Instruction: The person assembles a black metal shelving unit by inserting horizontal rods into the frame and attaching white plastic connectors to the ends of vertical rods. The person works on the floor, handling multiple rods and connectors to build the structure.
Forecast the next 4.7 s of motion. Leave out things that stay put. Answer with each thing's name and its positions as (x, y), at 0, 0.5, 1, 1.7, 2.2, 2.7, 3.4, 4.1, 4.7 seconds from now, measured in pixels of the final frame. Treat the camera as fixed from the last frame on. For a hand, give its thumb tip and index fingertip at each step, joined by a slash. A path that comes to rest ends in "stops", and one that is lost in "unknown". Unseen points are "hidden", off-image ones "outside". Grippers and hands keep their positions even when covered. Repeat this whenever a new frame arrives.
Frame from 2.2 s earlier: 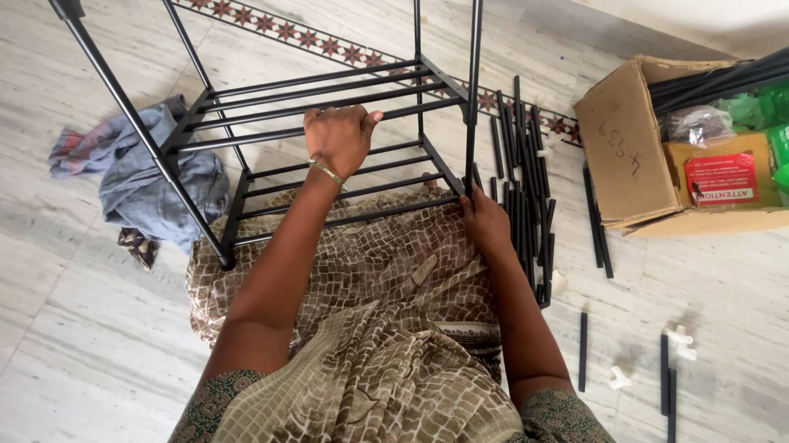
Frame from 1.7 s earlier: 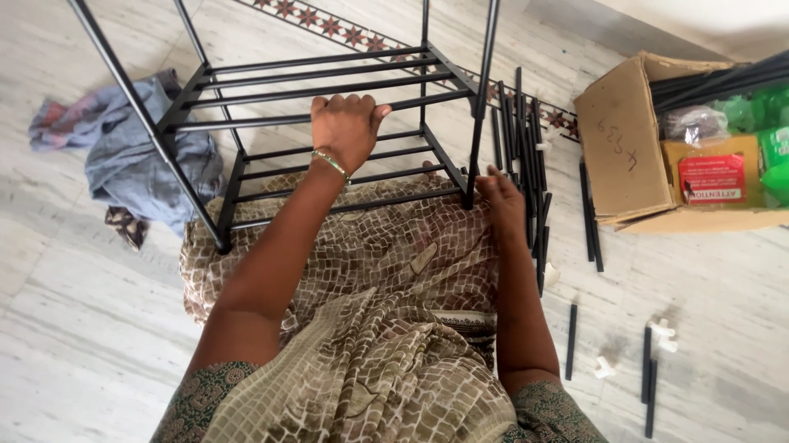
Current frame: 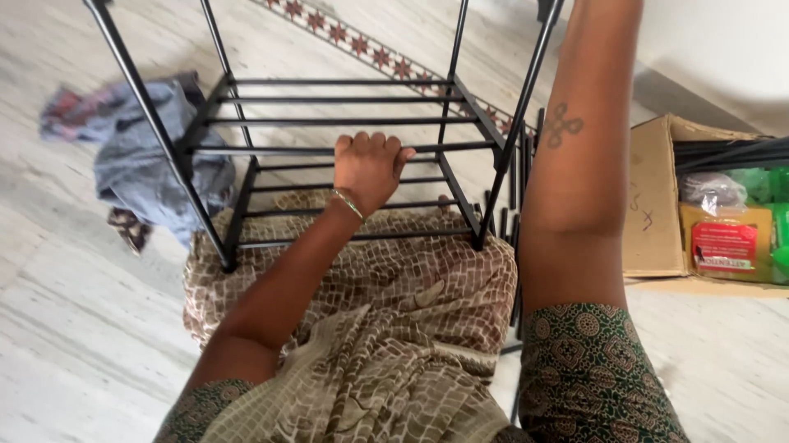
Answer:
black metal shelf rack: (343, 117) (363, 124) (381, 131) (331, 91) (337, 89) (326, 111) (325, 110) (320, 111) (319, 110)
left hand: (411, 149)/(389, 157) (330, 131)/(305, 99) (218, 135)/(211, 124) (281, 230)/(256, 226) (431, 203)/(435, 183) (433, 190)/(432, 186) (431, 187)/(432, 178) (434, 187)/(436, 176) (377, 279)/(381, 258)

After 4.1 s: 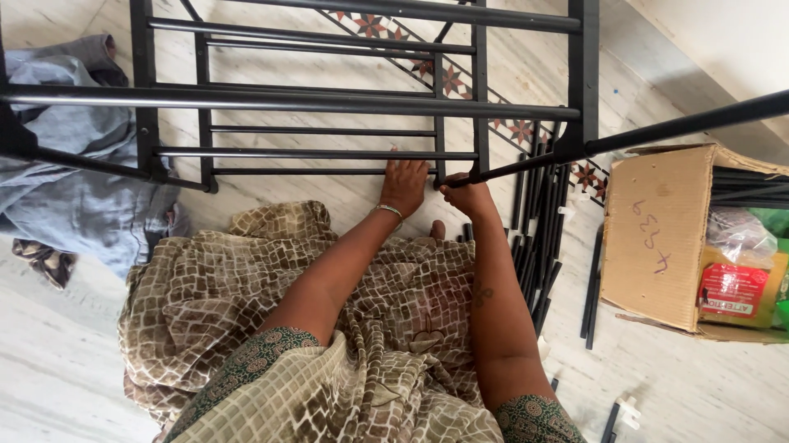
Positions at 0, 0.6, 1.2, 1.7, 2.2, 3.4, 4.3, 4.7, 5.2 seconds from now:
black metal shelf rack: (318, 89) (322, 88) (322, 88) (322, 88) (322, 88) outside (317, 9) stops
left hand: (422, 177)/(425, 166) (359, 268)/(364, 246) (341, 268)/(316, 267) (341, 265)/(314, 266) (332, 264)/(311, 257) (185, 99)/(145, 102) (185, 120)/(152, 118) (260, 138)/(215, 116) (314, 228)/(324, 211)
right hand: (441, 188)/(443, 185) (438, 210)/(454, 211) (361, 268)/(371, 253) (351, 262)/(368, 250) (360, 244)/(380, 234) (355, 100)/(364, 88) (372, 261)/(368, 238) (485, 350)/(494, 320) (605, 355)/(628, 355)

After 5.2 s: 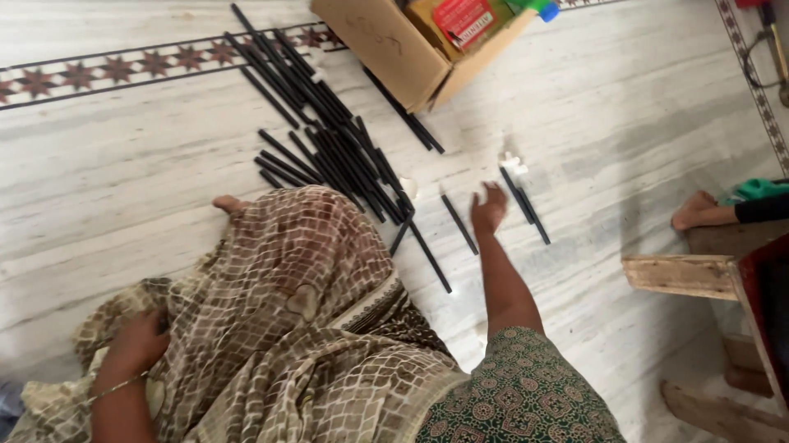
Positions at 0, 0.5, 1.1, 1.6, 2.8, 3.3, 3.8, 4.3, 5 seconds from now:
open cardboard box: (432, 37) (432, 37) (432, 37) (416, 17) (445, 115) (424, 139) stops
white plastic connector: (513, 162) (505, 173) (277, 201) (221, 332) (201, 315) (196, 306) (201, 290) (192, 295) (189, 295)
short black rod: hidden hidden hidden hidden hidden (333, 147) (301, 202) (255, 257) (252, 261)
left hand: (168, 327)/(165, 303) (150, 331)/(150, 312) (165, 278)/(185, 263) (196, 316)/(218, 307) (198, 326)/(186, 294) (179, 320)/(166, 290) (191, 307)/(181, 284) (163, 305)/(178, 300) (148, 301)/(161, 304)
right hand: (472, 186)/(484, 173) (501, 167)/(508, 151) (285, 204)/(275, 197) (357, 116)/(367, 76) (390, 185)/(391, 181) (339, 153)/(336, 140) (261, 216)/(242, 213) (220, 290)/(198, 288) (208, 299)/(177, 302)

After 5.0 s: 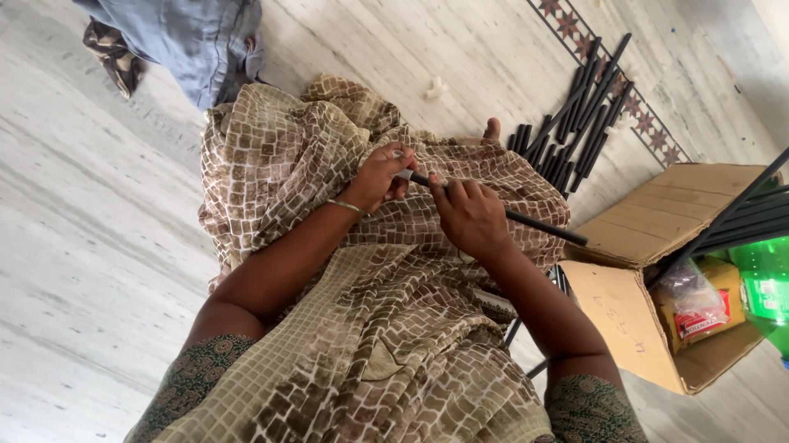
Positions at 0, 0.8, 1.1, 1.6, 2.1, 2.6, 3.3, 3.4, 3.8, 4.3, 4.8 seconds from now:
white plastic connector: (402, 167) (384, 134) (352, 127) (389, 122) (320, 101) (304, 118) (309, 121) (309, 120) (309, 122) (313, 123) (316, 125)
white plastic connector: (435, 89) (435, 89) (435, 89) (435, 89) (435, 89) (504, 133) (521, 177) (517, 175) stops
short black rod: (498, 210) (442, 197) (399, 200) (425, 205) (386, 164) (393, 148) (403, 140) (403, 140) (402, 141) (406, 142) (409, 142)
left hand: (408, 150)/(409, 161) (395, 137)/(413, 141) (360, 126)/(396, 137) (408, 160)/(411, 141) (374, 137)/(362, 127) (378, 136)/(367, 128) (383, 127)/(379, 126) (383, 128)/(379, 126) (383, 129)/(379, 127) (387, 131)/(383, 128) (390, 131)/(387, 130)
right hand: (447, 197)/(433, 176) (441, 134)/(436, 125) (438, 142)/(436, 112) (532, 117)/(544, 111) (475, 135)/(474, 119) (481, 141)/(486, 125) (509, 158)/(494, 151) (505, 161)/(493, 149) (507, 151)/(492, 147) (504, 147)/(488, 143) (497, 151)/(490, 150)

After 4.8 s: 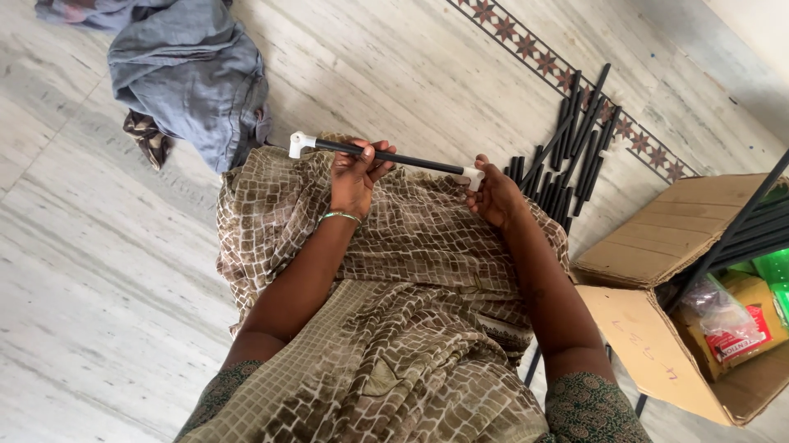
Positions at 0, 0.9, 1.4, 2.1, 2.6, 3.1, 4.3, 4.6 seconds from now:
white plastic connector: (301, 144) (307, 140) (305, 144) (324, 145) (312, 213) hidden (376, 172) (390, 164)
white plastic connector: (475, 176) (474, 177) (467, 174) (480, 174) (457, 172) (475, 151) (368, 15) outside
short black rod: (390, 156) (393, 156) (391, 156) (400, 157) (387, 188) (398, 175) (372, 91) (416, 79)
short black rod: hidden hidden hidden hidden hidden hidden (565, 113) (490, 140)
left hand: (372, 147)/(368, 146) (380, 147)/(375, 147) (380, 147)/(375, 147) (407, 193)/(394, 187) (389, 194)/(374, 193) (394, 175)/(382, 179) (373, 108)/(379, 96) (405, 107)/(412, 95)
right hand: (480, 163)/(476, 162) (479, 162)/(466, 166) (480, 153)/(465, 163) (489, 152)/(470, 168) (446, 171)/(439, 165) (486, 134)/(460, 141) (542, 124)/(555, 111) (456, 149)/(473, 135)

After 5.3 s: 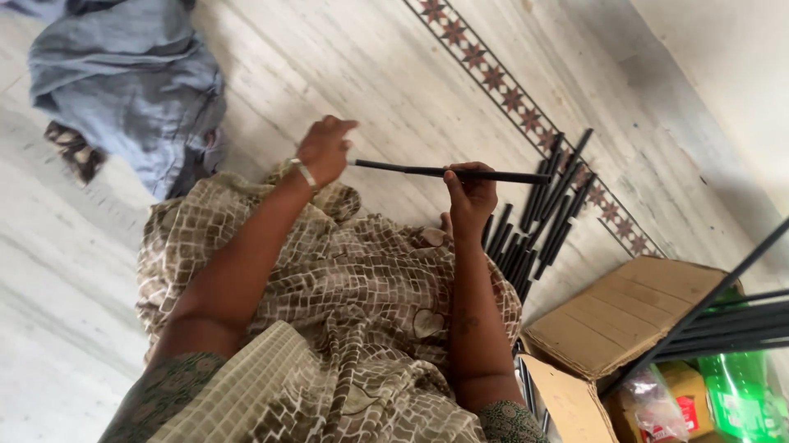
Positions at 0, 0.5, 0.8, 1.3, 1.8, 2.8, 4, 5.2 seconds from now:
white plastic connector: (349, 160) (355, 176) (353, 164) (347, 142) (342, 142) (346, 146) (300, 212) (293, 222)
white plastic connector: (455, 124) (464, 177) (442, 24) (423, 0) (441, 6) (440, 11) (395, 72) (392, 92)
short black rod: (401, 169) (408, 176) (388, 91) (384, 63) (391, 66) (395, 66) (345, 139) (341, 153)
short black rod: (478, 175) (427, 170) (408, 208) (412, 197) (408, 189) (408, 193) (371, 264) (353, 271)
short black rod: hidden hidden hidden hidden hidden hidden (549, 230) (457, 147)
left hand: (348, 147)/(358, 130) (355, 176)/(356, 163) (361, 144)/(358, 148) (350, 122)/(351, 130) (349, 118)/(353, 128) (349, 118)/(354, 130) (353, 123)/(362, 117) (359, 128)/(370, 133)
right hand: (449, 175)/(465, 166) (418, 183)/(420, 177) (393, 197)/(396, 195) (391, 183)/(395, 177) (387, 179)/(391, 171) (383, 179)/(389, 172) (532, 228)/(536, 237) (460, 154)/(469, 159)

